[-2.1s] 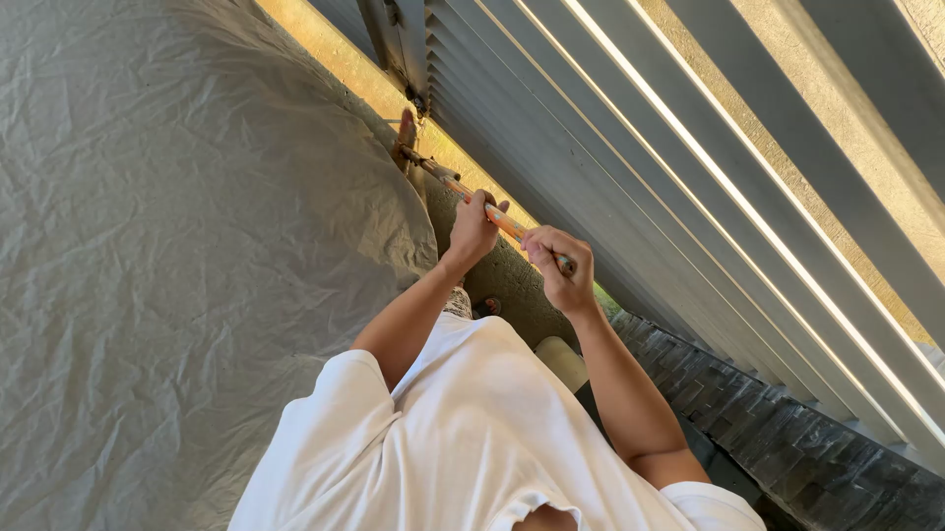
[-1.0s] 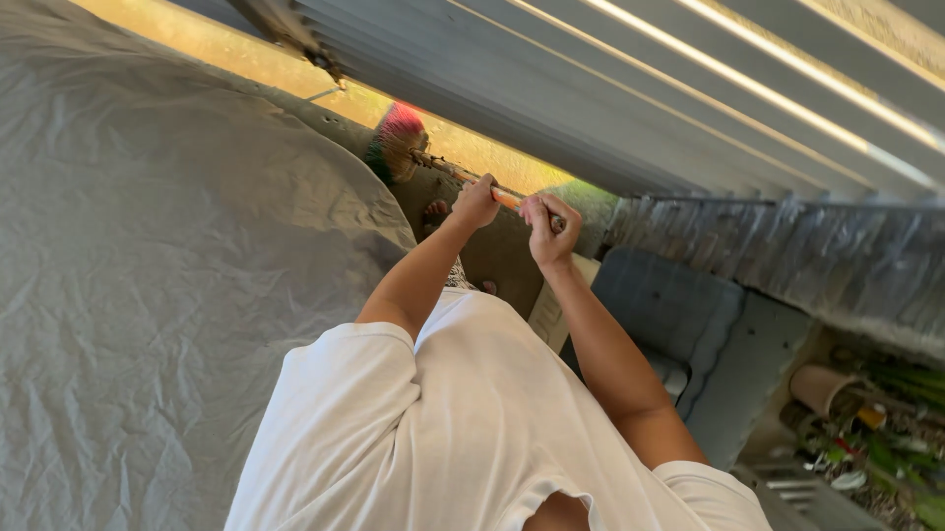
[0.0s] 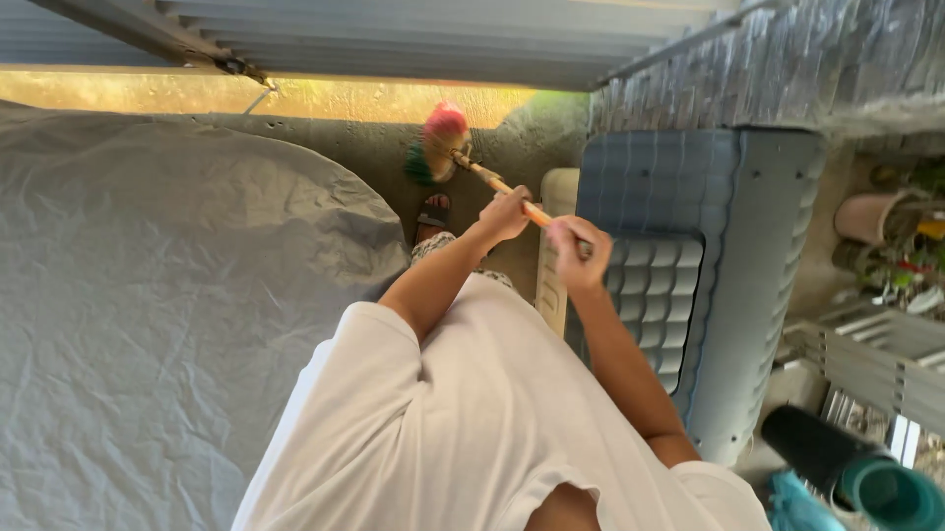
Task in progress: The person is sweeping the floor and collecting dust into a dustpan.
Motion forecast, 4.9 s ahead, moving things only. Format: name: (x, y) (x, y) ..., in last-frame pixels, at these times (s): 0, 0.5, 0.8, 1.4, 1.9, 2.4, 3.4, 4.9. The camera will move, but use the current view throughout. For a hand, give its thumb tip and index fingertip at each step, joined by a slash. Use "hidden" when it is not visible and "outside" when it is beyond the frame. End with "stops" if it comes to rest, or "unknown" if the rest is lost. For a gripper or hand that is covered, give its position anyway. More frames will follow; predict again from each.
broom with orange handle and red-green bristles: (495, 183) (435, 173) (512, 195) (554, 173) (603, 167) (581, 164) (556, 170) (537, 215)
left hand: (536, 213)/(529, 202) (488, 214)/(471, 198) (536, 241)/(526, 232) (556, 217)/(549, 210) (565, 218)/(566, 210) (520, 208)/(521, 198) (493, 209)/(500, 208) (481, 246)/(497, 244)
right hand: (560, 227)/(556, 229) (508, 240)/(529, 252) (552, 265)/(554, 276) (578, 259)/(579, 277) (588, 251)/(574, 263) (543, 207)/(525, 215) (532, 212)/(513, 221) (525, 306)/(516, 300)

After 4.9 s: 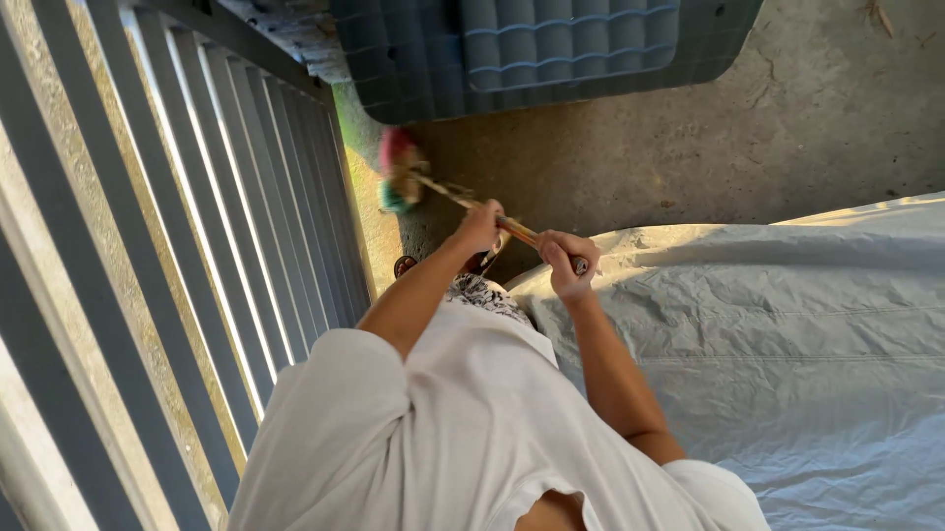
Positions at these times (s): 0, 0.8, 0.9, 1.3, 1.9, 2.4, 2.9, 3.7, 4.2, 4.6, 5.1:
broom with orange handle and red-green bristles: (461, 201) (515, 196) (557, 191) (630, 200) (556, 209) (575, 208) (641, 195) (631, 186) (580, 213) (604, 206) (565, 238)
left hand: (503, 228)/(498, 212) (535, 228)/(535, 215) (570, 229)/(570, 218) (646, 247)/(634, 233) (568, 235)/(557, 228) (593, 243)/(581, 233) (633, 235)/(622, 227) (616, 231)/(614, 221) (496, 255)/(504, 255) (559, 153)/(558, 190) (522, 245)/(521, 237)
right hand: (552, 244)/(546, 254) (602, 245)/(594, 259) (623, 252)/(610, 255) (777, 306)/(756, 334) (629, 233)/(618, 249) (738, 238)/(730, 274) (691, 260)/(687, 277) (686, 242)/(672, 257) (578, 184)/(579, 218) (589, 138)/(575, 168) (571, 131)/(558, 160)

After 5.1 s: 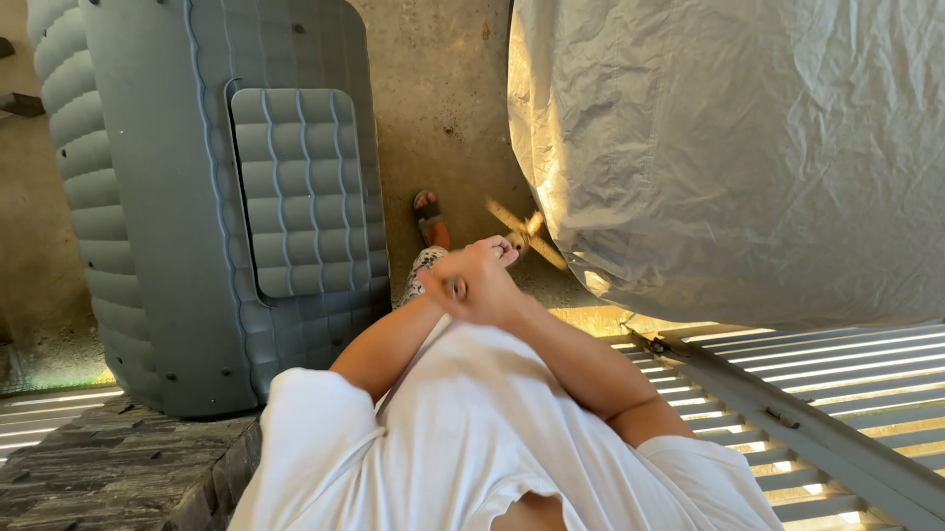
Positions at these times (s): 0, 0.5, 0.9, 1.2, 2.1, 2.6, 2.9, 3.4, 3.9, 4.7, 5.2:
broom with orange handle and red-green bristles: (514, 240) (438, 76) (496, 129) (422, 52) outside (436, 68) outside outside (442, 20) outside outside
left hand: (515, 256)/(507, 255) (468, 116)/(460, 115) (498, 167)/(498, 165) (464, 101)/(460, 95) (487, 13)/(476, 17) (482, 81)/(466, 84) outside outside (506, 47)/(489, 50) outside outside
right hand: (420, 279)/(444, 290) (412, 118)/(442, 136) (441, 67)/(460, 97) (416, 18)/(432, 46) outside outside outside outside outside outside outside

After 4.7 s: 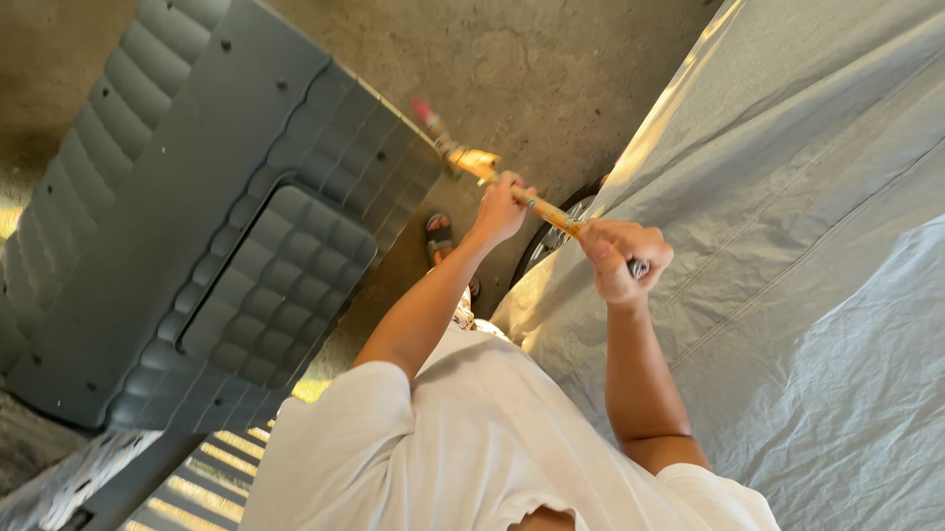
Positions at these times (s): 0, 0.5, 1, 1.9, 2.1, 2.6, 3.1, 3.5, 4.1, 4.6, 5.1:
broom with orange handle and red-green bristles: (487, 174) (511, 67) (433, 32) outside outside (640, 14) outside outside outside outside outside
left hand: (533, 191)/(519, 188) (547, 106)/(534, 105) (486, 73)/(466, 73) (658, 26)/(631, 32) (638, 17)/(625, 10) (586, 45)/(596, 52) (596, 20)/(594, 14) outside outside outside outside
right hand: (599, 243)/(620, 267) (583, 97)/(588, 117) (553, 11)/(548, 33) outside outside outside outside outside outside outside outside

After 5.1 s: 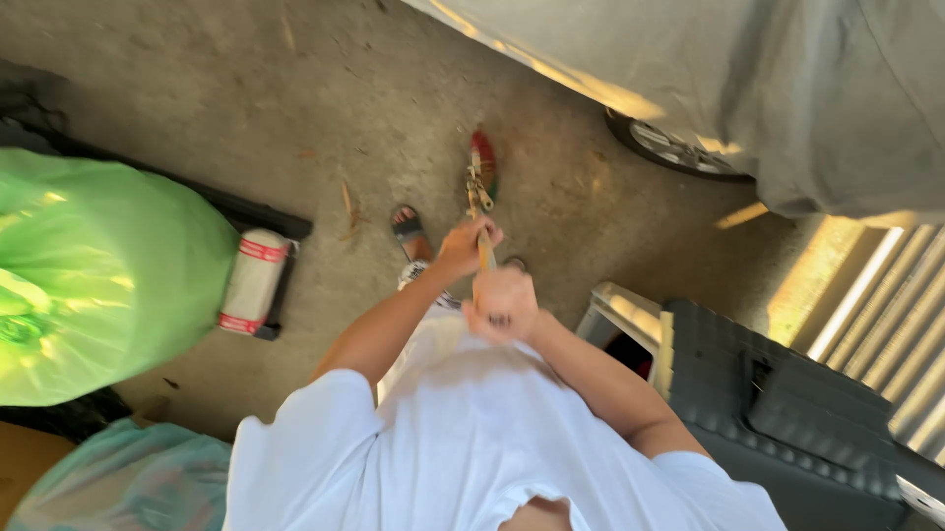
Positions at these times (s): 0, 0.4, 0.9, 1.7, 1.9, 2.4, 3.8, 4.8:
broom with orange handle and red-green bristles: (478, 211) (472, 128) (310, 123) (408, 155) (467, 158) (369, 174) (313, 221) (320, 317)
left hand: (505, 238)/(494, 234) (492, 156)/(486, 147) (379, 155)/(366, 158) (470, 198)/(457, 197) (495, 213)/(486, 203) (431, 212)/(418, 212) (372, 230)/(369, 226) (381, 285)/(368, 284)
right hand: (467, 306)/(494, 317) (400, 220)/(430, 219) (297, 269)/(323, 261) (390, 284)/(421, 291) (405, 263)/(428, 271) (368, 283)/(394, 300) (262, 308)/(284, 315) (368, 272)/(371, 279)

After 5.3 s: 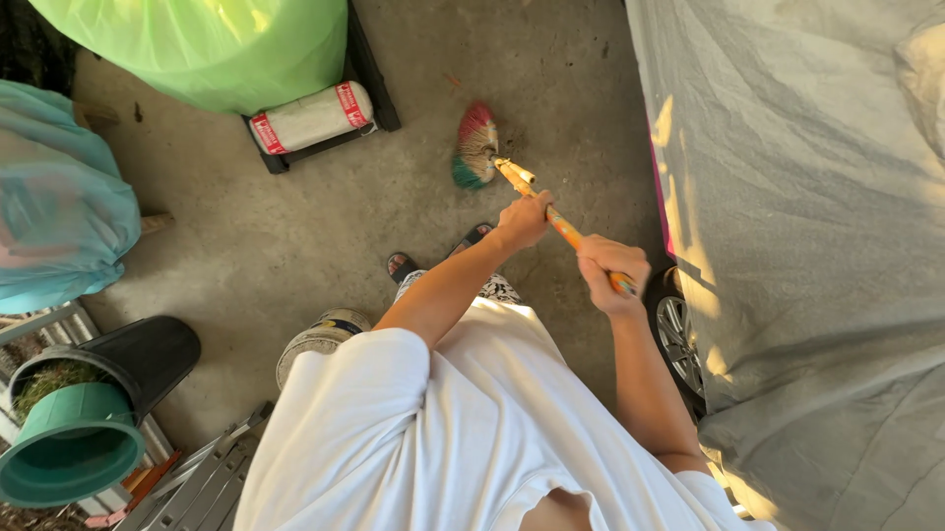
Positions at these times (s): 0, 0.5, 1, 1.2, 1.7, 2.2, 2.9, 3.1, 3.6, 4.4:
broom with orange handle and red-green bristles: (527, 189) (480, 219) (513, 137) (455, 16) outside outside outside outside outside outside
left hand: (552, 216)/(550, 204) (505, 232)/(501, 221) (538, 180)/(540, 171) (474, 73)/(476, 58) (484, 55)/(470, 48) (503, 26)/(483, 16) (527, 38)/(506, 34) outside outside outside
right hand: (586, 256)/(586, 264) (563, 259)/(581, 269) (635, 247)/(636, 266) (530, 116)/(517, 122) (494, 36)/(492, 22) (488, 11)/(489, 6) (512, 33)/(515, 30) outside outside outside

